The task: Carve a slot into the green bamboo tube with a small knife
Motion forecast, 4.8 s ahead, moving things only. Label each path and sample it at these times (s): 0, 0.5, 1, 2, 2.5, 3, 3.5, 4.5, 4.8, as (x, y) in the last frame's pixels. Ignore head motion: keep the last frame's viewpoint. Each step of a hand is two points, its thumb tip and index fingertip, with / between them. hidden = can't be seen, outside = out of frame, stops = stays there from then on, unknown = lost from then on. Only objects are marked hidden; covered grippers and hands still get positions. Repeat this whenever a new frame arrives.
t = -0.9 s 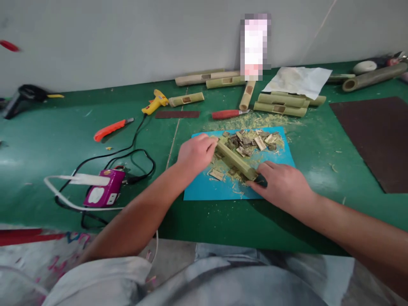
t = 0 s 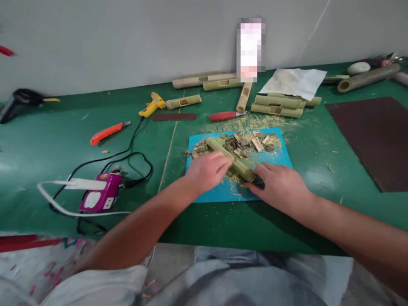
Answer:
left hand: (225, 157)/(227, 156) (221, 151)/(223, 152) (222, 153)/(224, 154) (225, 156)/(227, 156) (218, 148)/(220, 149) (225, 156)/(227, 156) (221, 152)/(222, 152) (222, 155)/(223, 156) (221, 153)/(221, 156)

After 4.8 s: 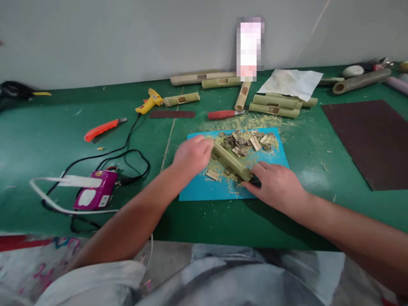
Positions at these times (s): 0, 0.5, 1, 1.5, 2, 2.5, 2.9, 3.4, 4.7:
left hand: (218, 152)/(218, 155) (224, 158)/(225, 159) (217, 148)/(218, 150) (231, 165)/(232, 166) (247, 182)/(244, 185) (246, 181)/(243, 184) (246, 181)/(245, 182) (247, 181)/(243, 185) (236, 172)/(233, 176)

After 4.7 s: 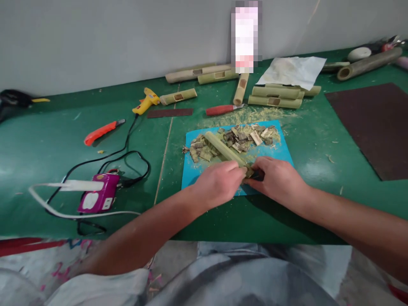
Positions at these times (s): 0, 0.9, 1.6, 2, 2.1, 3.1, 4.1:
left hand: (237, 167)/(234, 171) (221, 150)/(223, 150) (211, 140)/(214, 140) (208, 138)/(211, 136) (207, 138)/(211, 136) (226, 154)/(230, 151) (230, 160)/(233, 154)

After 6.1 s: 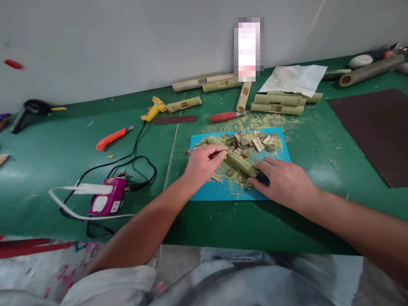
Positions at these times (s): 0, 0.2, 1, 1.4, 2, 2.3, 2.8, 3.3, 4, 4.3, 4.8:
left hand: (225, 154)/(228, 151) (225, 153)/(227, 152) (222, 150)/(225, 149) (228, 156)/(229, 157) (227, 157)/(226, 161) (230, 159)/(229, 162) (233, 162)/(231, 166) (238, 168)/(235, 173) (233, 162)/(232, 167) (217, 147)/(217, 152) (223, 152)/(221, 158)

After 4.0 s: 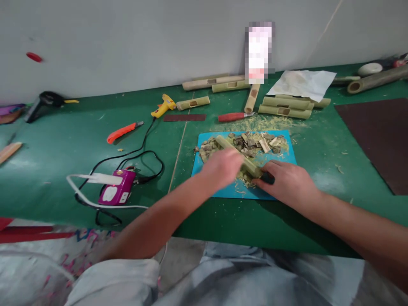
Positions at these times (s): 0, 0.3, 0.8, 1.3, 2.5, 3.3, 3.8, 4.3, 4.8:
small dark sandpaper piece: hidden hidden hidden hidden (223, 155) (217, 142) (218, 145) stops
left hand: (240, 161)/(237, 166) (224, 146)/(224, 151) (229, 152)/(227, 157) (244, 167)/(240, 171) (230, 156)/(233, 153) (228, 144)/(225, 140) (227, 147)/(228, 143) (227, 148)/(228, 142) (225, 148)/(225, 147)

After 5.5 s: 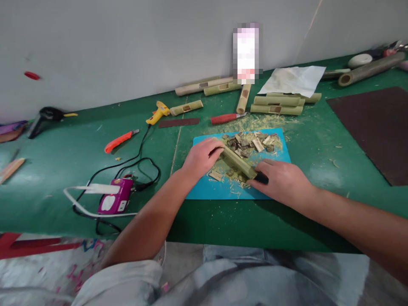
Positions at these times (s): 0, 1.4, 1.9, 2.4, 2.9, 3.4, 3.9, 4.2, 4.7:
small dark sandpaper piece: (214, 151) (229, 165) (223, 158) (232, 169) (242, 179) (241, 178) (227, 162) (229, 165) (231, 167)
left hand: (221, 149)/(225, 149) (235, 160)/(233, 166) (235, 161)/(233, 167) (239, 166)/(237, 172) (245, 169)/(241, 175) (243, 168)/(241, 174) (236, 164)/(235, 170) stops

